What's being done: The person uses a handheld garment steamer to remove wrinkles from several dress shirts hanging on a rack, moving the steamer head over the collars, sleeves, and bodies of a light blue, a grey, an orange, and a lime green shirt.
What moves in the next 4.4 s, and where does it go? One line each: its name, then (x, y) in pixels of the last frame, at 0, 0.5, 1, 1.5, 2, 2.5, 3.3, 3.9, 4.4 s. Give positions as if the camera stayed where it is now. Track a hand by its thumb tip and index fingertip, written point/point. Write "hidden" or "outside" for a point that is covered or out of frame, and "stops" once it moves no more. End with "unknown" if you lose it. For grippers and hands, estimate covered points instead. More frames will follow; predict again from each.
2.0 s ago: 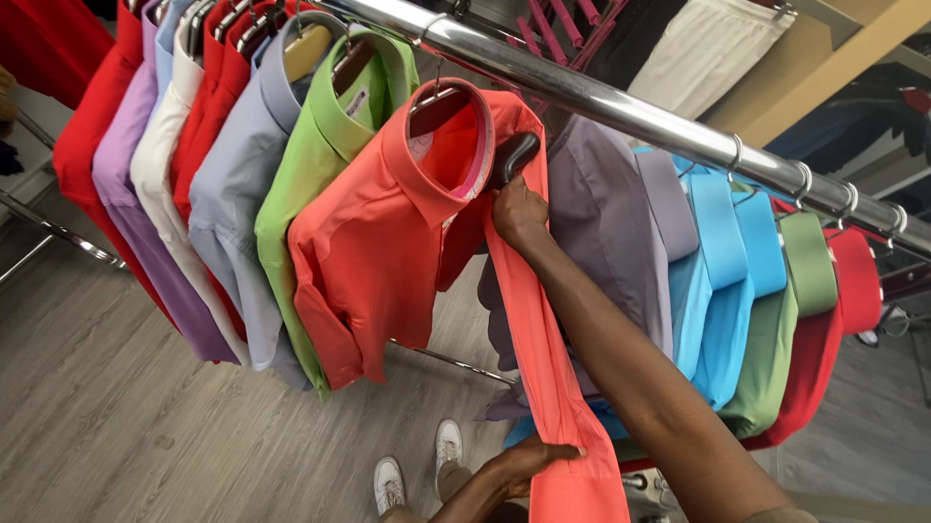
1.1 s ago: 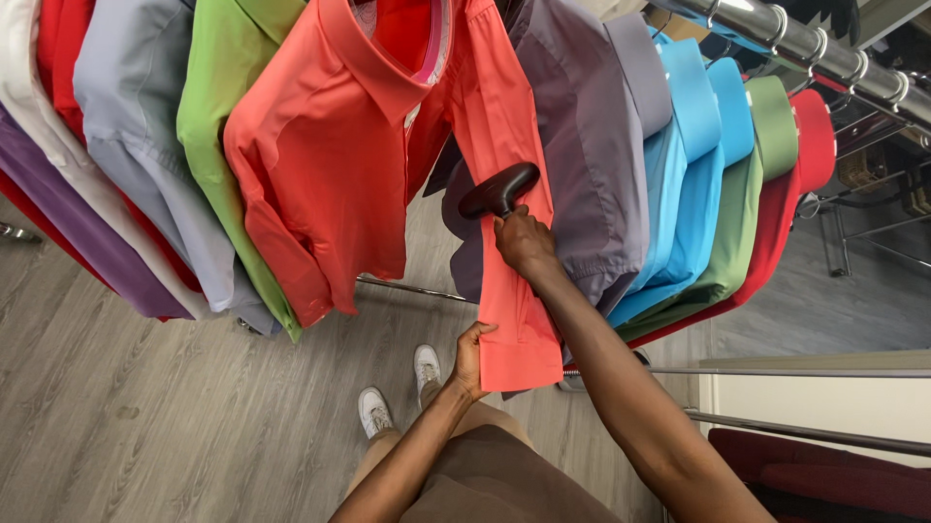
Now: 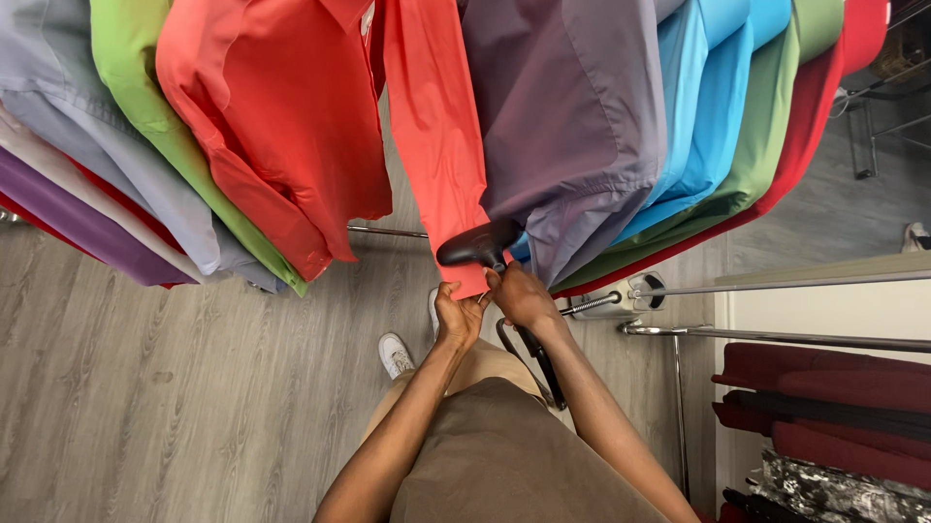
black handheld garment steamer: (482, 247) (461, 178) (450, 54) outside outside outside (348, 96) (356, 71) (417, 51)
coral orange dress shirt: (298, 109) (302, 106) (298, 122) (273, 140) (261, 138) (229, 171) (128, 178) (176, 156) (245, 150)
left hand: (458, 281)/(468, 265) (473, 292)/(473, 276) (456, 232)/(467, 233) (410, 121)/(405, 123) (327, 27)/outside (285, 85)/(281, 80) (230, 112)/(223, 108) (257, 103)/(255, 102) (334, 100)/(328, 114)
right hand: (485, 271)/(503, 284) (467, 201)/(486, 215) (453, 84)/(475, 99) outside/(446, 19) outside (385, 7)/(384, 4) (364, 117)/(371, 116) (373, 97)/(375, 97) (431, 88)/(436, 121)

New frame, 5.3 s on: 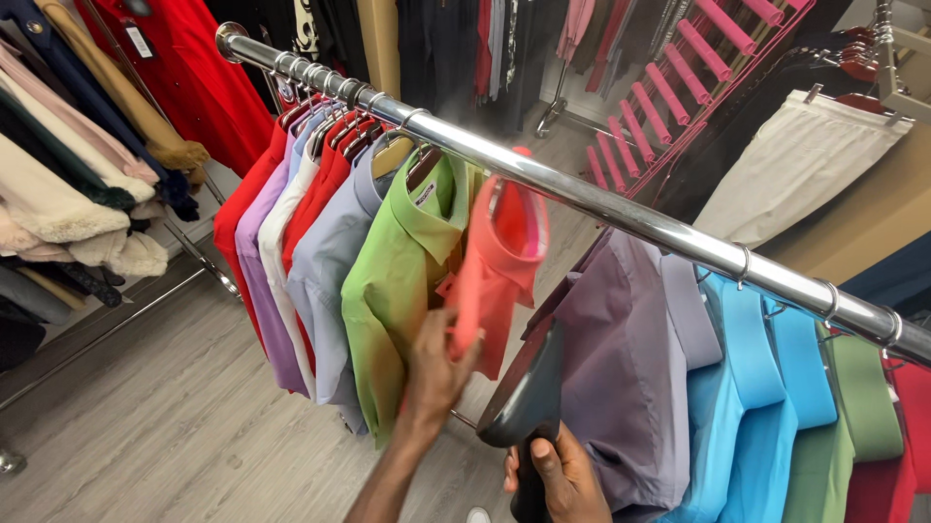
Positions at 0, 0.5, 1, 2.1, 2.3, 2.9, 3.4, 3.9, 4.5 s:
black handheld garment steamer: (529, 400) (523, 417) (529, 368) (397, 262) (380, 284) (322, 388) (306, 449) (284, 522) outside
coral orange dress shirt: (492, 276) (574, 322) (584, 323) stops
lime green dress shirt: (396, 283) (396, 283) (417, 274) (394, 293) (387, 307) (375, 363) (375, 372) (365, 381) (372, 369)
left hand: (482, 332)/(465, 315) (620, 430)/(592, 384) (394, 315)/(342, 304) outside outside outside outside outside outside
right hand: (538, 441)/(520, 453) (539, 461)/(486, 446) (554, 407)/(521, 418) (409, 283)/(401, 315) (390, 303)/(386, 335) (330, 402)/(332, 442) (313, 463)/(317, 494) outside outside

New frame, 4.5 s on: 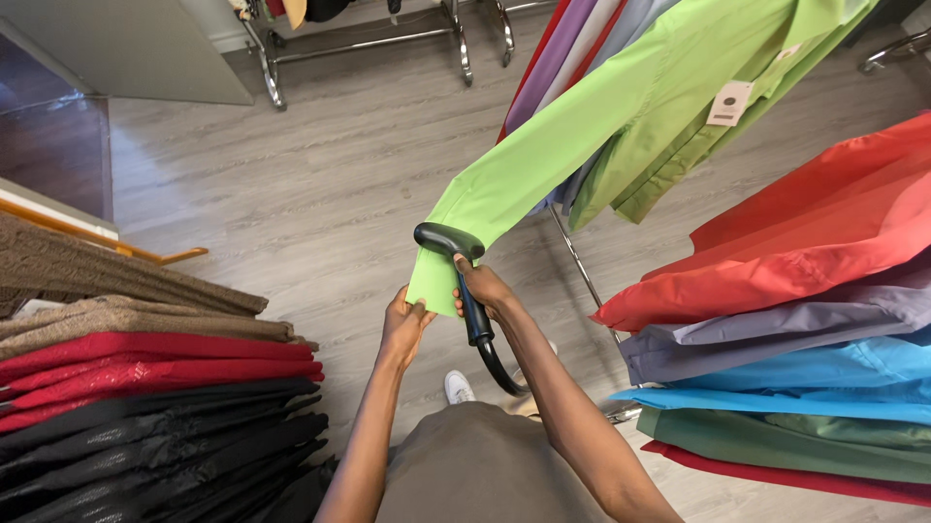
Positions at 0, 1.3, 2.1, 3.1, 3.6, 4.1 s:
black handheld garment steamer: (452, 245) (515, 180) (739, 18) (720, 13) (727, 16) (737, 9)
lime green dress shirt: (676, 94) (699, 81) (656, 99) (712, 47) (662, 97) (684, 68)
left hand: (424, 301)/(420, 280) (407, 334)/(403, 314) (401, 290)/(390, 284) (686, 171)/(670, 159) (559, 144)/(577, 126) (622, 122)/(591, 121)
right hand: (456, 253)/(452, 287) (520, 197)/(515, 224) (729, 52)/(711, 81) (717, 52)/(719, 69) (724, 57)/(727, 72) (727, 47)/(724, 71)

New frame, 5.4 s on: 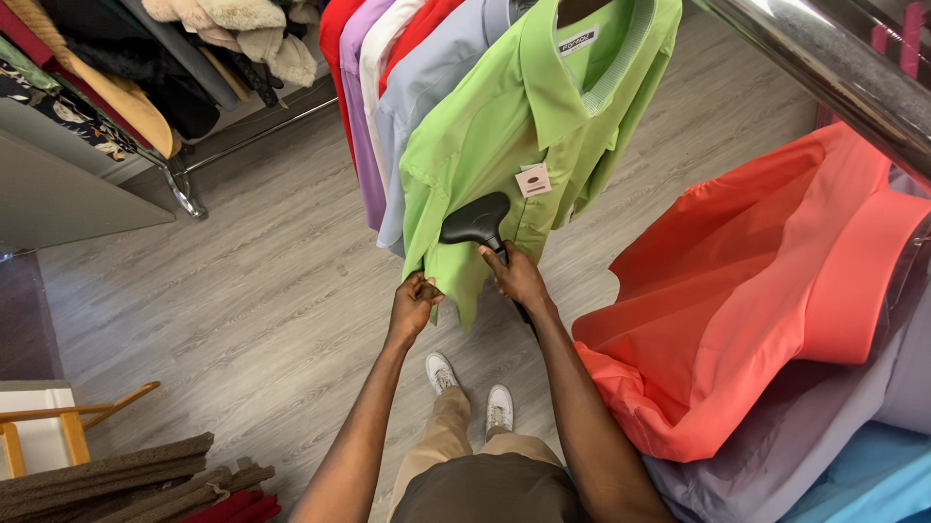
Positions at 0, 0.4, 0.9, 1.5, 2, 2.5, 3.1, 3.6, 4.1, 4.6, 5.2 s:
black handheld garment steamer: (479, 224) (458, 249) (434, 286) (438, 300) (490, 238) (546, 196) (538, 186) (501, 232) (472, 270) (480, 292) (561, 194)
lime green dress shirt: (495, 160) (490, 165) (496, 170) (497, 175) (491, 163) (490, 174) (484, 173) (486, 169) (481, 177) (491, 181) (497, 167)
left hand: (429, 280)/(432, 276) (404, 283)/(411, 278) (377, 305)/(389, 297) (369, 312)/(379, 305) (382, 305)/(390, 298) (386, 307)/(393, 301) (388, 312)/(397, 308) (379, 316)/(388, 311) (365, 329)/(375, 323) (355, 329)/(366, 323) (379, 289)/(377, 277)
right hand: (481, 249)/(491, 258) (465, 272)/(474, 277) (439, 300)/(451, 308) (445, 314)/(458, 321) (494, 268)/(498, 277) (546, 231)/(545, 243) (536, 216)/(538, 230) (501, 251)/(506, 266) (470, 286)/(482, 298) (477, 305)/(492, 316) (560, 223)/(559, 237)

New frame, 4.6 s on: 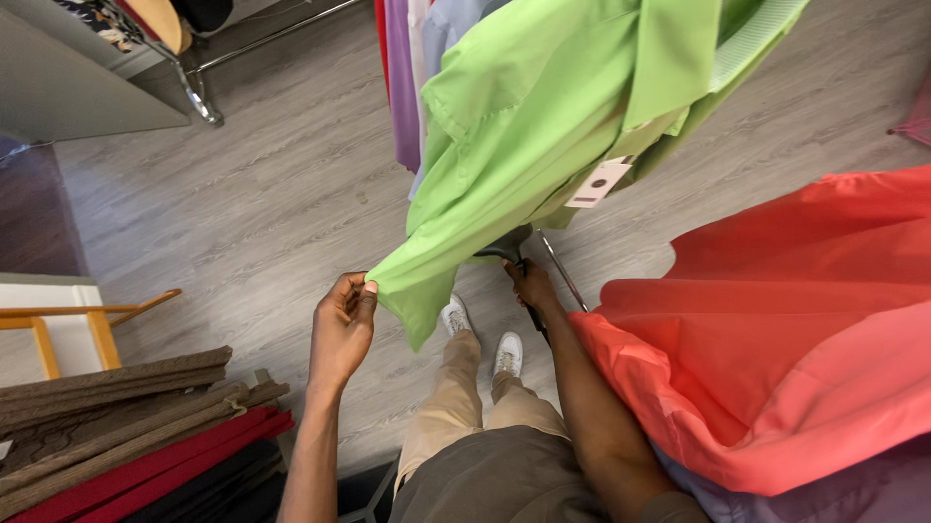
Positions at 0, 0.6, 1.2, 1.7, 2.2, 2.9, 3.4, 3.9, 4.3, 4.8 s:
black handheld garment steamer: (508, 244) (629, 149) (704, 104) (781, 73) (653, 97) (588, 130) (546, 175) (571, 169) (659, 142) (723, 166)
lime green dress shirt: (545, 123) (554, 105) (632, 117) (606, 114) (599, 98) hidden hidden hidden (616, 53) (607, 85)
left hand: (371, 285)/(383, 279) (400, 239)/(399, 224) (609, 65)/outside (524, 11)/outside (520, 2)/outside unknown
right hand: (504, 260)/(518, 271) (621, 185)/(616, 201) (692, 147)/(688, 168) (753, 125)/(722, 146) (642, 118)/(629, 142) (581, 161)/(576, 176) (545, 196)/(544, 214) (569, 185)/(565, 203) (639, 167)/(625, 187) (699, 205)/(680, 220)

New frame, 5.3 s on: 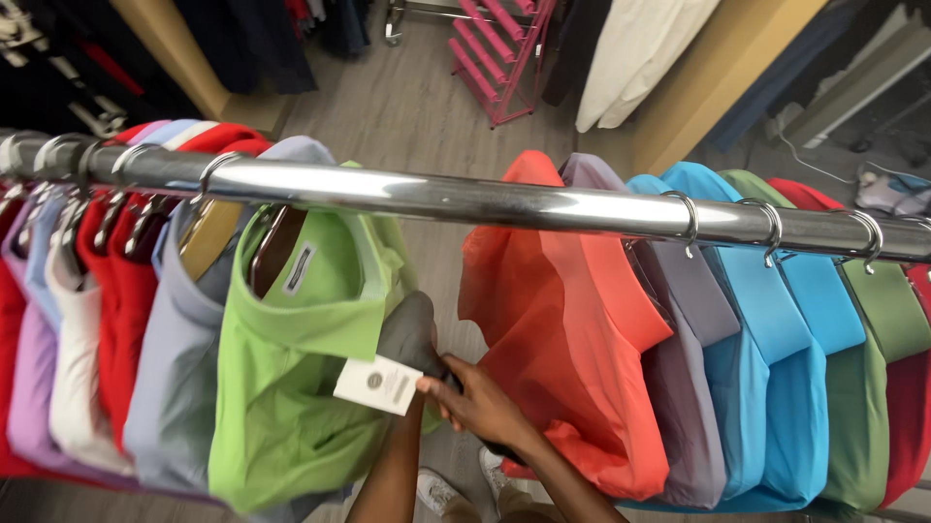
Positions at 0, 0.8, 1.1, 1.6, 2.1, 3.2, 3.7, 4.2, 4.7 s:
black handheld garment steamer: (412, 334) (458, 310) (486, 327) (521, 320) (449, 321) (479, 313) (497, 377) (504, 424) (484, 388)
lime green dress shirt: (305, 370) (315, 364) (317, 375) (315, 389) (320, 394) (348, 359) (358, 329) (349, 323) (342, 334)
left hand: (452, 368)/(457, 360) (484, 355)/(482, 359) (451, 392)/(463, 371) (507, 406)/(481, 383) (557, 502)/(555, 470) outside/(558, 513) (532, 489)/(525, 458) (523, 479)/(510, 445) (528, 520)/(519, 483)
right hand: (419, 381)/(430, 387) (471, 362)/(481, 330) (503, 371)/(517, 353) (537, 367)/(536, 367) (461, 360)/(485, 346) (473, 338)/(500, 329) (489, 401)/(518, 393) (504, 448)/(528, 462) (479, 416)/(510, 411)

